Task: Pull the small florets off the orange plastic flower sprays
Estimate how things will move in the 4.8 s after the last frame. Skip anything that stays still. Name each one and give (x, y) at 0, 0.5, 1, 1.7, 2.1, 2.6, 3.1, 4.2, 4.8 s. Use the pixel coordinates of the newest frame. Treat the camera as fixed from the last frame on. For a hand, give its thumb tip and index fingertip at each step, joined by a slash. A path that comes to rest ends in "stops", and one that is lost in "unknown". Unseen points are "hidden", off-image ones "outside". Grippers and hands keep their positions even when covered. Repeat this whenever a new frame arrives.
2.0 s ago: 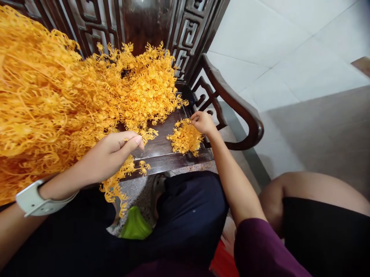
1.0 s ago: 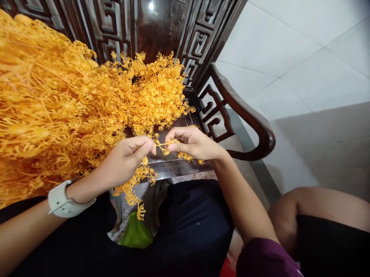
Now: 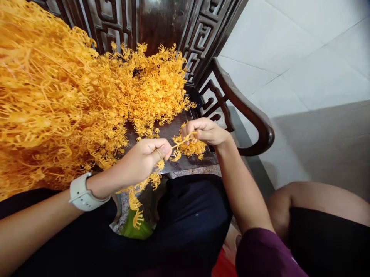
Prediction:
orange plastic flower spray: (149, 173) (129, 185) (132, 171) (139, 169) (146, 180) (131, 180) (145, 160) (152, 155) (149, 163)
left hand: (172, 147)/(162, 160) (154, 144)/(146, 157) (144, 130)/(143, 144) (157, 135)/(156, 146) (167, 142)/(158, 155) (151, 133)/(150, 149) (155, 135)/(155, 137) (165, 135)/(150, 151) (157, 128)/(145, 150)
right hand: (192, 135)/(193, 139) (210, 101)/(211, 111) (203, 120)/(204, 122) (165, 136)/(168, 135) (183, 115)/(183, 117) (195, 120)/(198, 121) (171, 127)/(170, 135) (151, 151)/(161, 154) (157, 146)/(158, 154)

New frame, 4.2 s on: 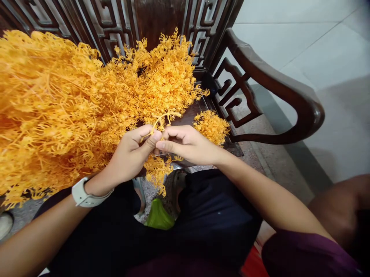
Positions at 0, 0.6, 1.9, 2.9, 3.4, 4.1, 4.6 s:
orange plastic flower spray: (158, 154) (154, 162) (147, 158) (160, 156) (167, 152) (156, 162) (151, 161)
small orange plastic floret: hidden hidden hidden hidden hidden (173, 143) (174, 153)
left hand: (168, 133)/(157, 150) (157, 127)/(150, 150) (152, 129)/(150, 137) (150, 119)/(152, 131) (167, 145)/(166, 148) (166, 141)/(164, 160) (160, 151)/(154, 170)
right hand: (156, 150)/(168, 152) (158, 146)/(163, 153) (210, 112)/(214, 116) (177, 140)/(185, 143) (179, 122)/(183, 126) (171, 140)/(173, 147) (173, 153)/(175, 160)

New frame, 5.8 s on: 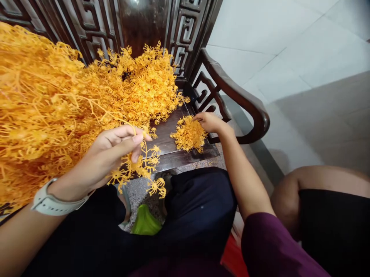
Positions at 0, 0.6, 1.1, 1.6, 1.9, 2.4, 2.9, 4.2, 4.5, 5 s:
orange plastic flower spray: (138, 158) (138, 150) (137, 152) (140, 149) (137, 155) (146, 153) (130, 173) (122, 157) (123, 156) (140, 147)
left hand: (143, 136)/(147, 143) (143, 130)/(143, 133) (144, 131)/(147, 129) (146, 133)/(146, 130) (154, 144)/(149, 141) (144, 133)/(145, 142) (148, 137)/(142, 159) (135, 127)/(137, 130) (135, 124)/(132, 142) (153, 144)/(148, 114)
right hand: (201, 122)/(192, 121) (145, 149)/(146, 147) (141, 138)/(143, 144) (144, 140)/(151, 134) (150, 145)/(151, 144) (141, 146)/(146, 140) (145, 141)/(152, 150) (189, 107)/(192, 118) (194, 121)/(196, 123) (175, 119)/(177, 124)

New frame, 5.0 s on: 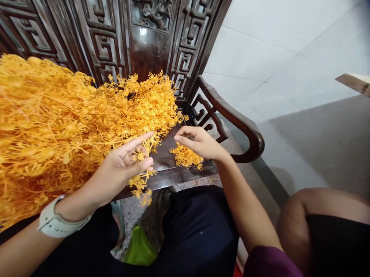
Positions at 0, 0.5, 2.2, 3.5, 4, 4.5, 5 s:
orange plastic flower spray: (142, 165) (148, 161) (145, 160) (140, 174) (147, 165) (152, 166) (150, 170)
left hand: (155, 163)/(151, 134) (157, 160)/(157, 148) (166, 191)/(156, 140) (139, 149)/(140, 164) (153, 154)/(151, 170) (154, 163)/(141, 179) (156, 163)/(144, 177)
right hand: (176, 139)/(178, 143) (148, 150)/(157, 156) (160, 143)/(166, 142) (199, 123)/(207, 127) (202, 140)/(194, 141) (151, 160)/(157, 160) (154, 154)/(160, 161)

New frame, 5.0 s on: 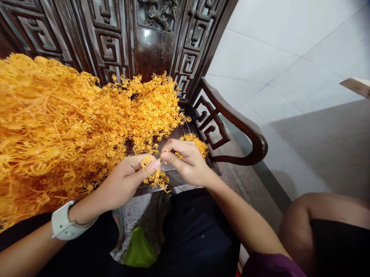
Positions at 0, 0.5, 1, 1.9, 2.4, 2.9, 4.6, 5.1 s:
orange plastic flower spray: (154, 171) (159, 175) (153, 177) (163, 171) (156, 182) (151, 170) (139, 171) (149, 168)
small orange plastic floret: hidden hidden hidden (168, 158) (176, 150) (198, 138) hidden hidden
left hand: (161, 163)/(147, 177) (163, 169)/(145, 183) (161, 166)/(144, 180) (167, 169)/(149, 182) (166, 180)/(149, 194) (161, 157)/(164, 161) (131, 129)/(138, 135) (148, 138)/(147, 141)
right hand: (159, 155)/(164, 162) (183, 116)/(182, 127) (203, 141)/(196, 139) (166, 156)/(168, 163) (177, 145)/(177, 150) (200, 143)/(195, 140) (193, 138)/(192, 141) (186, 138)/(182, 139)

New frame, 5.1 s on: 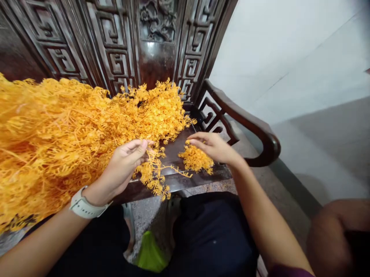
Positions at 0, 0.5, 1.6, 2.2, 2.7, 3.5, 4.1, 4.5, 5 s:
orange plastic flower spray: (154, 169) (152, 168) (148, 174) (150, 167) (152, 162) (167, 163) (154, 192) (158, 184) (151, 188)
left hand: (152, 142)/(153, 144) (154, 147)/(153, 147) (153, 165)/(149, 161) (150, 145)/(147, 145) (142, 140)/(143, 140) (173, 175)/(175, 171) (162, 165)/(167, 161) (164, 158)/(162, 164) (158, 160)/(153, 160)
right hand: (191, 141)/(187, 141) (149, 163)/(160, 161) (157, 169)/(160, 169) (205, 141)/(204, 141) (195, 145)/(196, 142) (171, 144)/(174, 148) (185, 143)/(177, 142) (170, 146)/(173, 132) (154, 170)/(154, 158)

